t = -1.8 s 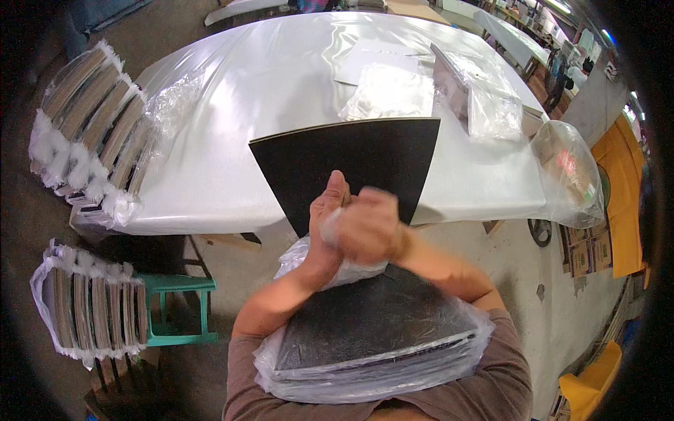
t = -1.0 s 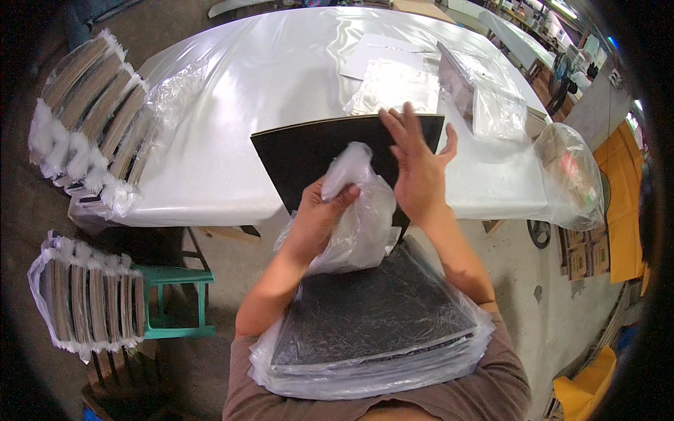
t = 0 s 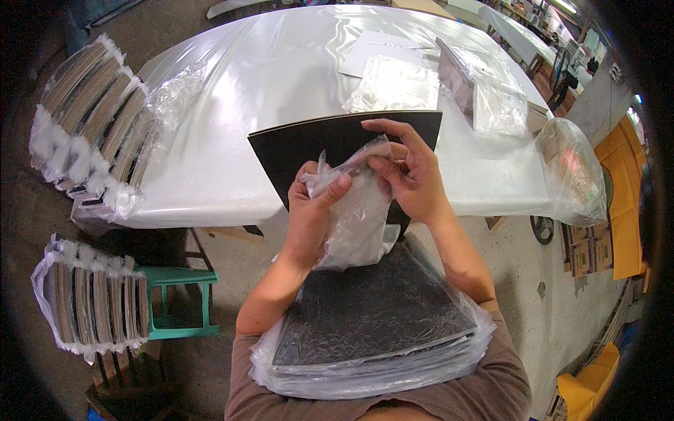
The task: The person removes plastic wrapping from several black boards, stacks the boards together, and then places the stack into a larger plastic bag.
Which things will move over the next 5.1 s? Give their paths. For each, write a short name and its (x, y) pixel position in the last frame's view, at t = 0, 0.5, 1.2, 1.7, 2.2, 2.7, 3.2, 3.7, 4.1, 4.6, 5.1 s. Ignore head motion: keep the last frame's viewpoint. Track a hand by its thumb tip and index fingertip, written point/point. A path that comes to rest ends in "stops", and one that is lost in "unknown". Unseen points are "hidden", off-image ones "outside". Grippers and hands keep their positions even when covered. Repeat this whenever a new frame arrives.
bunch of clear plastic bags: (353, 216) (332, 213) (241, 219) (364, 210) (283, 237) (277, 223) (277, 218) (261, 283) (231, 222) (263, 264) (253, 278)
black and white board: (326, 145) (326, 145) (326, 145) (326, 145) (326, 145) (326, 145) (326, 145) (326, 145) (326, 145) (368, 205) (359, 231)
clear plastic bag: hidden hidden hidden hidden (403, 225) (408, 240) (362, 241) (364, 237) (365, 150) (362, 208) (360, 233)
left hand: (346, 176)/(330, 188) (249, 167)/(258, 175) (395, 202)/(369, 141) (369, 184)/(366, 175) (324, 317)/(338, 293) (226, 246)/(246, 225) (277, 256)/(285, 210) (282, 282)/(298, 211) (265, 143)/(252, 109) (271, 233)/(268, 198) (302, 231)/(305, 230)
right hand: (369, 164)/(368, 124) (381, 141)/(385, 107) (391, 167)/(390, 167) (386, 168)/(390, 178) (476, 126)/(456, 127) (385, 318)/(355, 305) (488, 173)/(425, 149) (460, 230)/(438, 210) (443, 135)/(455, 124) (469, 171)/(476, 162) (433, 234)/(425, 228)

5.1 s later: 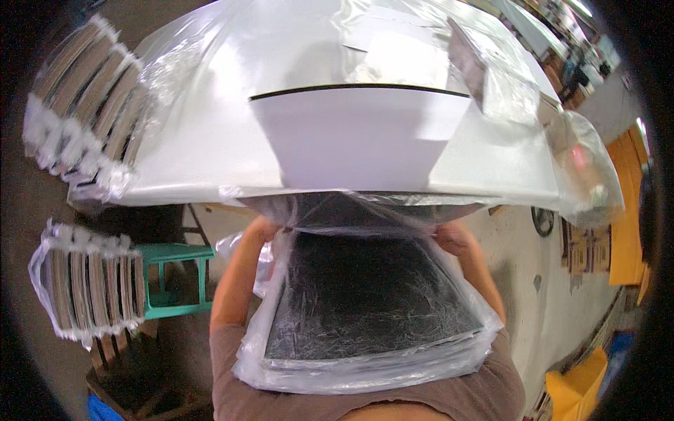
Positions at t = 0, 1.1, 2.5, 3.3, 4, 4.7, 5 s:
bunch of clear plastic bags: (247, 258) (337, 182) (271, 203) (339, 180) (294, 223) (227, 227) (252, 203)
black and white board: (358, 210) (368, 296) stops
clear plastic bag: (358, 213) (368, 296) stops
clear plastic bag: hidden hidden hidden hidden (426, 219) (348, 206) (365, 141)
left hand: (298, 209)/(302, 208) (354, 219)/(334, 158) (162, 172)/(156, 172) (356, 153)/(362, 152) (298, 191)/(311, 156) (266, 176)/(252, 142) (249, 147)/(244, 100)
right hand: (434, 218)/(425, 211) (345, 214)/(336, 183) (415, 145)/(424, 101) (393, 153)/(388, 175) (385, 277)/(369, 263) (451, 244)/(428, 176) (454, 139)/(465, 101)

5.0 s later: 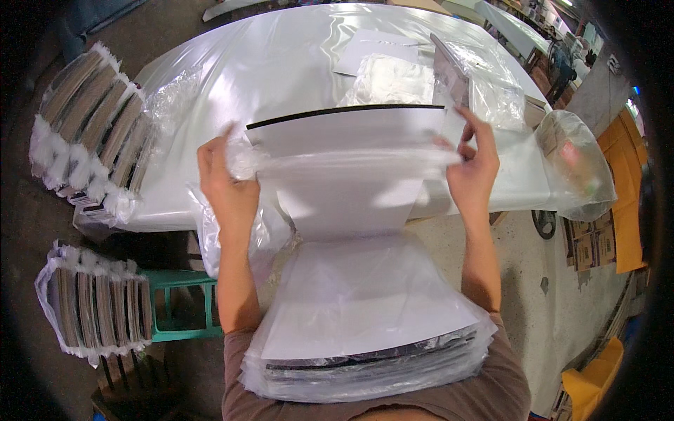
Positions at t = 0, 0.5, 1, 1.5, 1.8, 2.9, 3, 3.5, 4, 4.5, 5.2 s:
bunch of clear plastic bags: (253, 226) (259, 208) (281, 232) (243, 234) (275, 217) (321, 211) (334, 210) (341, 206) (333, 211) (333, 207) (338, 228)
white board with black edge: (348, 174) (362, 224) (363, 302) (369, 301) stops
clear plastic bag: (353, 163) (362, 226) (363, 307) (369, 306) stops
left hand: (248, 174)/(241, 130) (280, 228)/(289, 211) (292, 240)/(289, 236) (161, 249)/(234, 184) (294, 198)/(288, 179) (364, 196)/(358, 184) (358, 198)/(353, 185) (352, 181)/(351, 180) (353, 196)/(348, 189) (356, 194)/(352, 183) (362, 272)/(355, 241)
right hand: (442, 153)/(448, 115) (482, 210)/(464, 162) (403, 229)/(400, 224) (370, 241)/(357, 188) (325, 171)/(317, 170) (377, 176)/(383, 164) (379, 172)/(382, 159) (379, 167)/(376, 189) (374, 167)/(377, 145) (372, 171)/(371, 180) (403, 152)/(391, 177)

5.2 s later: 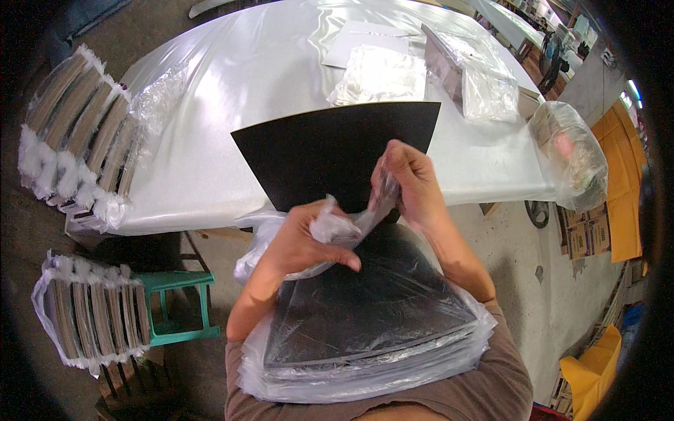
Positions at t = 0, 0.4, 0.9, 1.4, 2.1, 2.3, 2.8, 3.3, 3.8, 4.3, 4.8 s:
bunch of clear plastic bags: (332, 226) (276, 276) (277, 229) (333, 230) (242, 279) (287, 283) (255, 259) (223, 239) (250, 251) (271, 229) (280, 228)
black and white board: (337, 156) (337, 156) (337, 156) (337, 156) (337, 156) (337, 156) (337, 156) (344, 183) (355, 209) (361, 241) (351, 289)
clear plastic bag: hidden (363, 216) (361, 245) (375, 221) (312, 277) (418, 245) (352, 192) (340, 183) (355, 211) (361, 242) (351, 289)
left hand: (358, 270)/(349, 239) (291, 298)/(299, 288) (403, 251)/(368, 148) (339, 255)/(370, 230) (245, 253)/(236, 201) (245, 236)/(229, 187) (256, 222)/(249, 171) (241, 196)/(230, 185) (256, 220)/(243, 196) (286, 238)/(283, 227) (294, 233)/(290, 228)
right hand: (396, 147)/(384, 173) (465, 116)/(448, 132) (409, 143)/(403, 158) (430, 154)/(400, 152) (426, 299)/(368, 248) (420, 306)/(365, 251) (452, 203)/(443, 153) (427, 152)/(442, 121) (463, 179)/(466, 162) (429, 224)/(417, 212) (398, 224)/(400, 220)

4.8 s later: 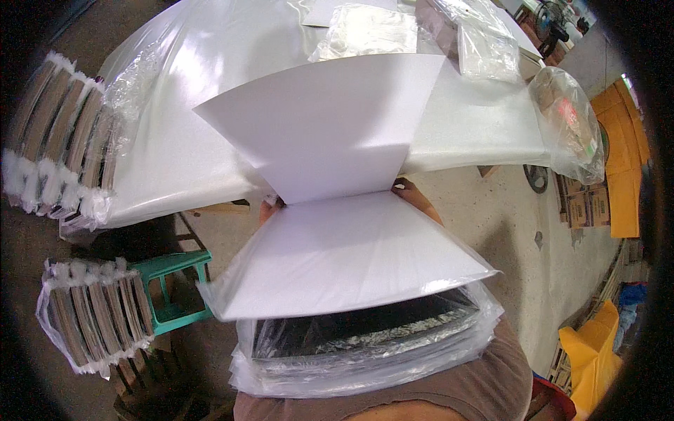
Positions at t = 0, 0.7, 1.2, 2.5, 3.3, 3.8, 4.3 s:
bunch of clear plastic bags: (270, 199) (277, 174) (279, 175) (292, 176) (307, 161) (282, 255) (265, 247)
black and white board: (348, 258) (361, 272) stops
clear plastic bag: (348, 258) (361, 272) stops
clear plastic bag: hidden hidden hidden hidden hidden (416, 182) (278, 230)
left hand: (285, 203)/(280, 198) (295, 167)/(288, 128) (322, 167)/(293, 153) (345, 149)/(339, 144) (334, 137)/(329, 133) (286, 279)/(310, 252) (231, 190)/(232, 172)
right hand: (393, 188)/(395, 183) (300, 140)/(304, 139) (300, 150)/(301, 112) (358, 133)/(372, 151) (353, 133)/(361, 122) (495, 81)/(468, 75) (399, 285)/(349, 259)

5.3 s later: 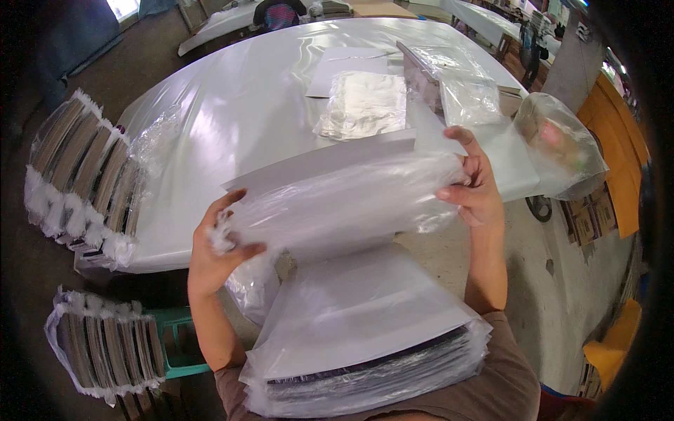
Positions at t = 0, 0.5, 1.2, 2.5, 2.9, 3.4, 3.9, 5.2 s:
bunch of clear plastic bags: (251, 279) (252, 268) (282, 264) (229, 308) (205, 258) (221, 241) (202, 240) (157, 260)
white board with black back: (332, 195) (330, 200) (365, 302) hidden hidden hidden hidden hidden
stack of bagged boards: (374, 379) (374, 379) (374, 379) (331, 244) (142, 124) (250, 112) (204, 88) (130, 137)
clear plastic bag: (342, 205) (331, 182) (366, 302) hidden hidden hidden hidden hidden
left hand: (261, 244)/(235, 196) (230, 218)/(231, 189) (293, 265)/(296, 259) (290, 278)/(285, 260) (150, 122)/(147, 119) (175, 150)/(179, 128) (217, 178)/(206, 162) (184, 160)/(154, 151)
right hand: (436, 193)/(439, 130) (430, 149)/(425, 132) (409, 242)/(404, 235) (410, 225)/(412, 201) outside (442, 38)/(411, 32) (427, 40)/(389, 39) (303, 73)/(307, 71)

